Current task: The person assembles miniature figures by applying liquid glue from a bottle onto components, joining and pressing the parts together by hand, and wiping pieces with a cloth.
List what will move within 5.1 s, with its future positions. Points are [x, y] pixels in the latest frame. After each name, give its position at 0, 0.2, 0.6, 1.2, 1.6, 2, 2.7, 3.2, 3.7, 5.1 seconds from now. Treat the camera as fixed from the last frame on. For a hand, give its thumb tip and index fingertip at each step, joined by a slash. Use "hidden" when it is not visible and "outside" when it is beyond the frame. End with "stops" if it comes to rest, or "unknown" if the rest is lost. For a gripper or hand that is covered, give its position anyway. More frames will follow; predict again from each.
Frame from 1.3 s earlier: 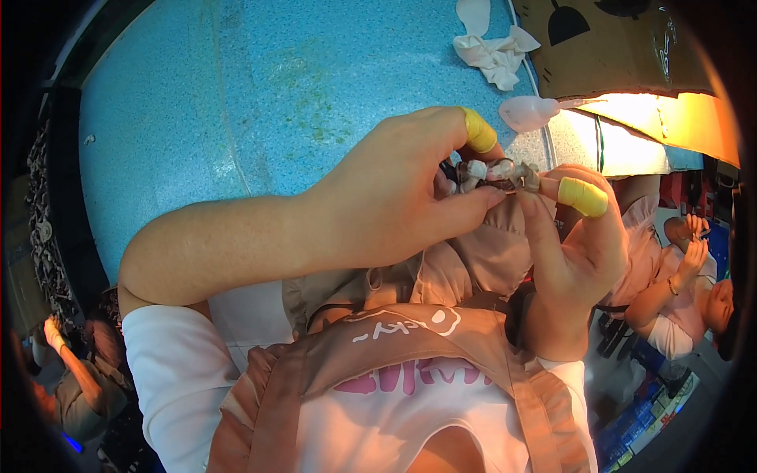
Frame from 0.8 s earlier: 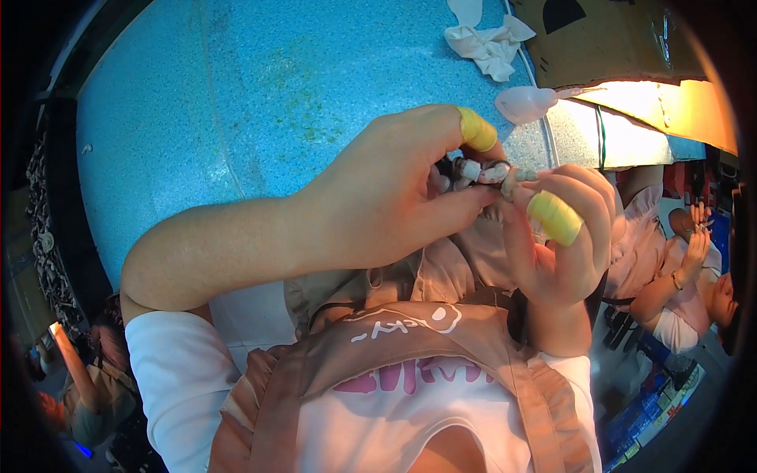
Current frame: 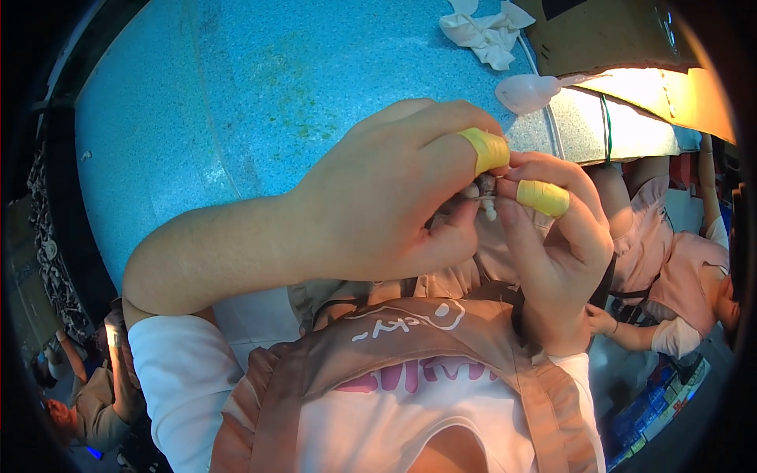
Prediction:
miniature brown and white figure: [483, 193] [486, 199] [500, 171] [510, 175] [514, 183] [518, 190] [490, 187] [497, 184] [456, 105] [464, 127]
crumpled white wiping cloth: [487, 33] [487, 33] [487, 33] [487, 33] [487, 33] [487, 33] [487, 33] [487, 33] [487, 33] [486, 207]
left hand: [445, 198]/[495, 166] [447, 199]/[497, 167] [489, 205]/[501, 137] [496, 214]/[505, 135] [492, 226]/[504, 139] [480, 232]/[519, 136] [474, 226]/[519, 108] [470, 225]/[530, 89] [453, 192]/outside [450, 180]/[490, 42]
right hand: [497, 205]/[513, 190] [498, 202]/[514, 187] [523, 204]/[540, 162] [476, 225]/[531, 133] [476, 234]/[535, 147] [478, 236]/[540, 148] [490, 213]/[516, 184] [547, 241]/[616, 169] [498, 97]/[480, 66] [499, 186]/[522, 165]

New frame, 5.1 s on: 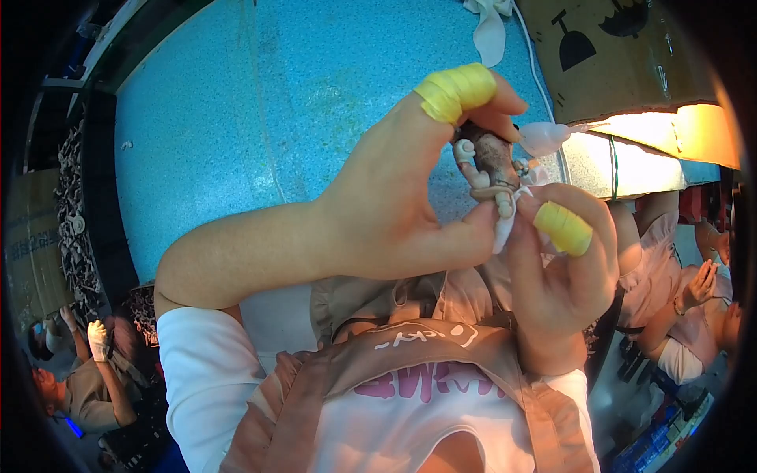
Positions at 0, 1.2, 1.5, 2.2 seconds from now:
miniature brown and white figure: [491, 166] [476, 119] [534, 225] hidden
crumpled white wiping cloth: [505, 229] [454, 133] [444, 118] [444, 118]
miniature dark brown figure: hidden outside outside [366, 0]
left hand: [477, 208]/[514, 100] [487, 162]/[481, 50] [516, 232]/[529, 160] [356, 10]/outside
right hand: [516, 215]/[534, 197] [514, 215]/[543, 202] [571, 250]/[578, 231] [567, 225]/[581, 206]

